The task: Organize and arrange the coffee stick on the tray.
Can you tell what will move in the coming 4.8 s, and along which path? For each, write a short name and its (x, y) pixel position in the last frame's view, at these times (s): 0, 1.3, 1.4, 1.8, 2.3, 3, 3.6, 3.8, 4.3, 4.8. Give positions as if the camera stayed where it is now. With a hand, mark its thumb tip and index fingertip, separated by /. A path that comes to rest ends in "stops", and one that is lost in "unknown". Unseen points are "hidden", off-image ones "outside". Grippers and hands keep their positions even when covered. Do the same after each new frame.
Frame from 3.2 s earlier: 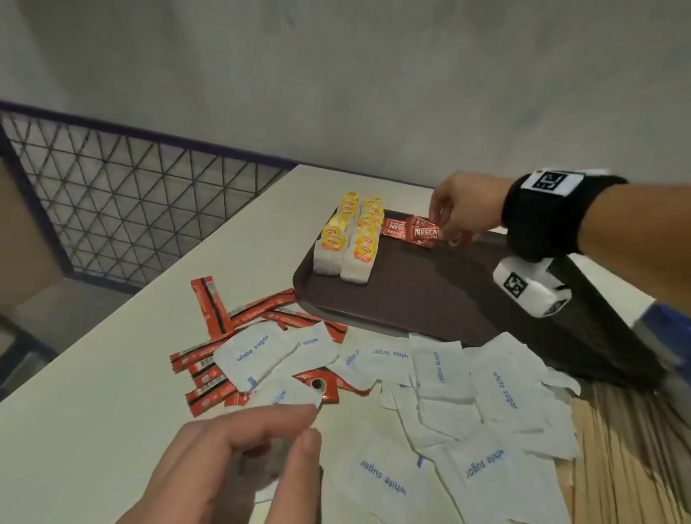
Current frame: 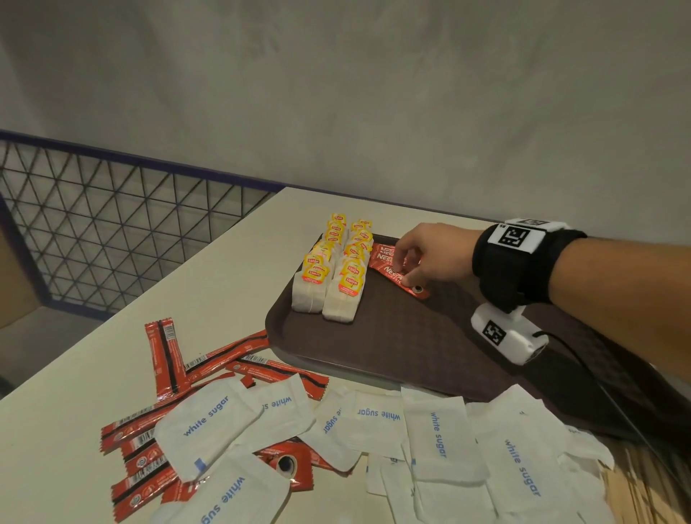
red Nescafe coffee stick: (281, 465) (281, 465) (281, 465) (281, 465) (281, 465) (281, 465) (290, 505) (280, 480) (278, 489) (254, 493)
pair of red Nescafe coffee sticks: (283, 374) (283, 374) (283, 374) (283, 374) (283, 374) (283, 374) (282, 398) (286, 383) (279, 401) (342, 291)
white sugar packet: (207, 423) (207, 423) (207, 423) (246, 445) (267, 444) hidden hidden hidden hidden hidden
white sugar packet: (231, 496) (231, 496) (231, 496) outside outside outside outside stops

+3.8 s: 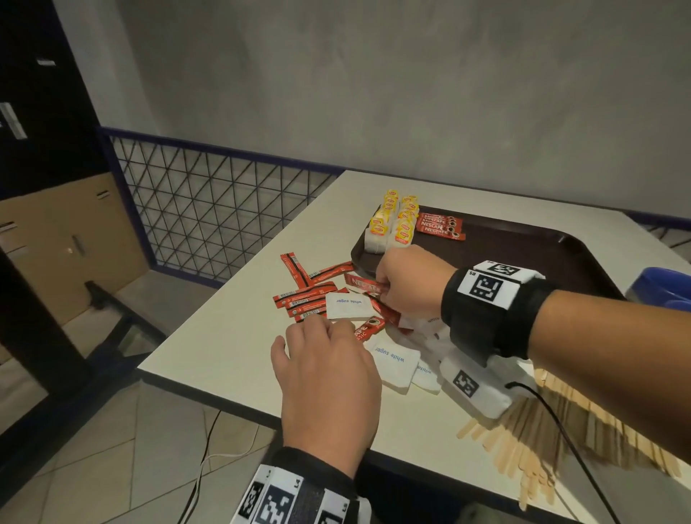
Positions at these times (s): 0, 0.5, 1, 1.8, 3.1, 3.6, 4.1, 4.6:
red Nescafe coffee stick: (368, 330) (369, 328) (370, 302) (444, 345) (432, 347) (421, 347) (434, 355) (421, 341)
pair of red Nescafe coffee sticks: (368, 285) (366, 293) (406, 226) (494, 281) (484, 353) (476, 350) (468, 356) (450, 333)
left hand: (351, 349)/(348, 340) (352, 335)/(355, 334) (354, 322)/(361, 314) (448, 351)/(452, 313) (451, 358)/(448, 329) (436, 350)/(432, 315) (445, 354)/(433, 313) (430, 334)/(439, 331)
right hand: (385, 286)/(389, 294) (381, 300)/(389, 302) (397, 241)/(392, 238) (498, 316)/(465, 303) (488, 380)/(462, 388) (500, 355)/(468, 347) (473, 381)/(448, 375) (469, 369)/(458, 342)

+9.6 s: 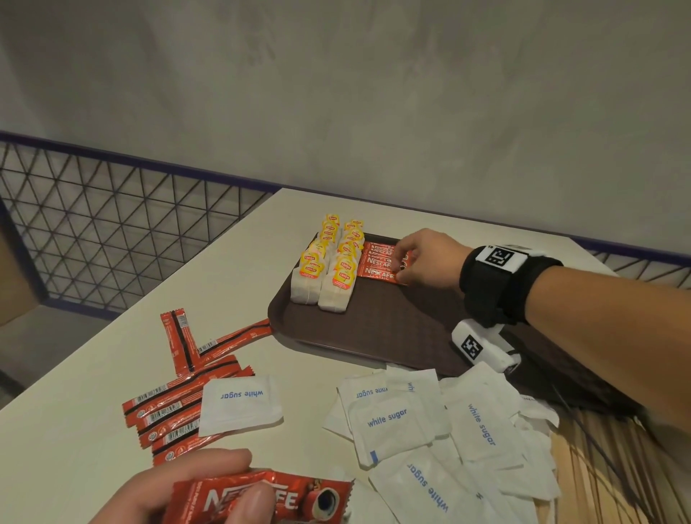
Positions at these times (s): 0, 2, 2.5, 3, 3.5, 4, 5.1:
bunch of red Nescafe coffee sticks: (184, 384) (184, 384) (184, 384) (184, 384) (178, 389) (239, 405) (497, 385)

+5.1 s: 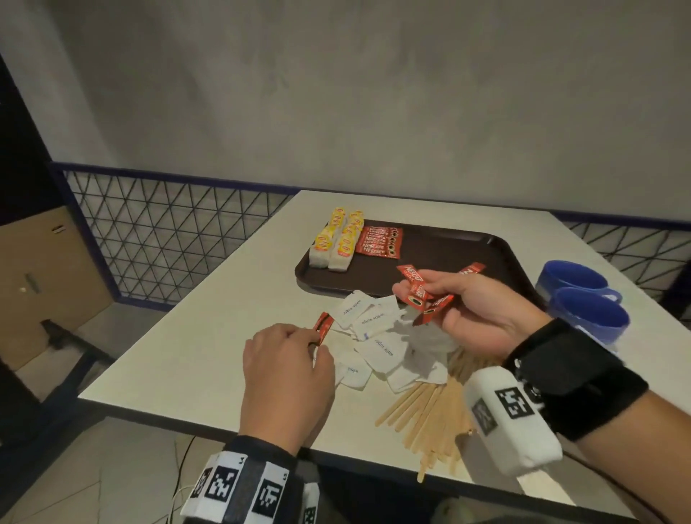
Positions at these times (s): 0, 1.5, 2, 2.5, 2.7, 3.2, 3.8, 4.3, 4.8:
bunch of red Nescafe coffee sticks: (430, 296) (459, 296) (438, 326) (443, 316) (456, 297) (445, 264) (365, 229) (392, 231) (381, 222)
left hand: (318, 345)/(322, 339) (373, 328)/(391, 289) (415, 344)/(425, 323) (414, 317)/(425, 306) (427, 276)/(432, 262) (460, 257)/(469, 250) (371, 214)/(389, 221) (410, 227)/(413, 238) (395, 220)/(393, 228)
right hand: (423, 290)/(410, 274) (440, 278)/(425, 264) (408, 304)/(389, 303) (417, 288)/(388, 286) (436, 267)/(407, 258) (440, 235)/(434, 230) (418, 181)/(390, 204) (391, 200)/(382, 232) (432, 211)/(436, 201)

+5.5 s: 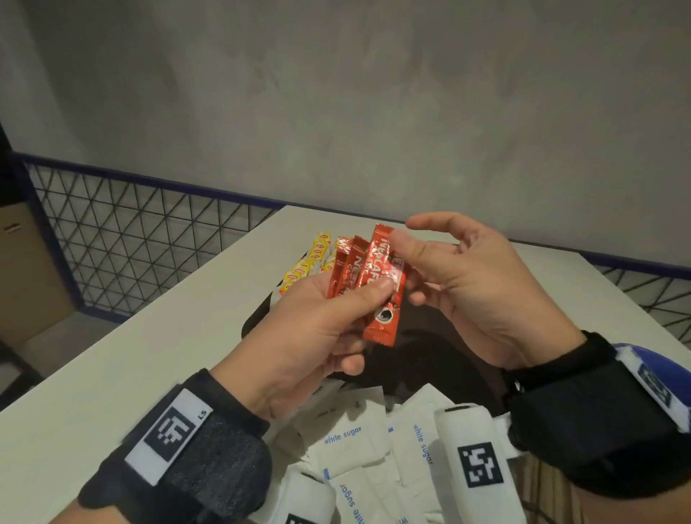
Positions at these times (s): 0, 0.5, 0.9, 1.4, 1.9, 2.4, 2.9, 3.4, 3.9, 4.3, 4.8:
bunch of red Nescafe coffee sticks: (373, 281) (323, 234) (299, 219) (279, 222) (233, 234) (236, 235) (237, 234) (237, 233) (280, 281) (288, 267) (287, 261)
left hand: (389, 282)/(386, 302) (329, 244)/(353, 253) (318, 231)/(327, 239) (319, 230)/(329, 247) (276, 219)/(263, 252) (282, 225)/(268, 252) (285, 230)/(268, 255) (287, 231)/(270, 255) (283, 258)/(291, 258) (297, 247)/(313, 245) (298, 239)/(311, 248)
right hand: (394, 235)/(401, 224) (366, 249)/(373, 243) (331, 232)/(336, 227) (309, 272)/(304, 243) (399, 312)/(391, 295) (388, 314)/(380, 300) (374, 295)/(370, 292) (358, 325)/(366, 315) (360, 314)/(371, 300) (335, 262)/(325, 263) (338, 254)/(336, 257)

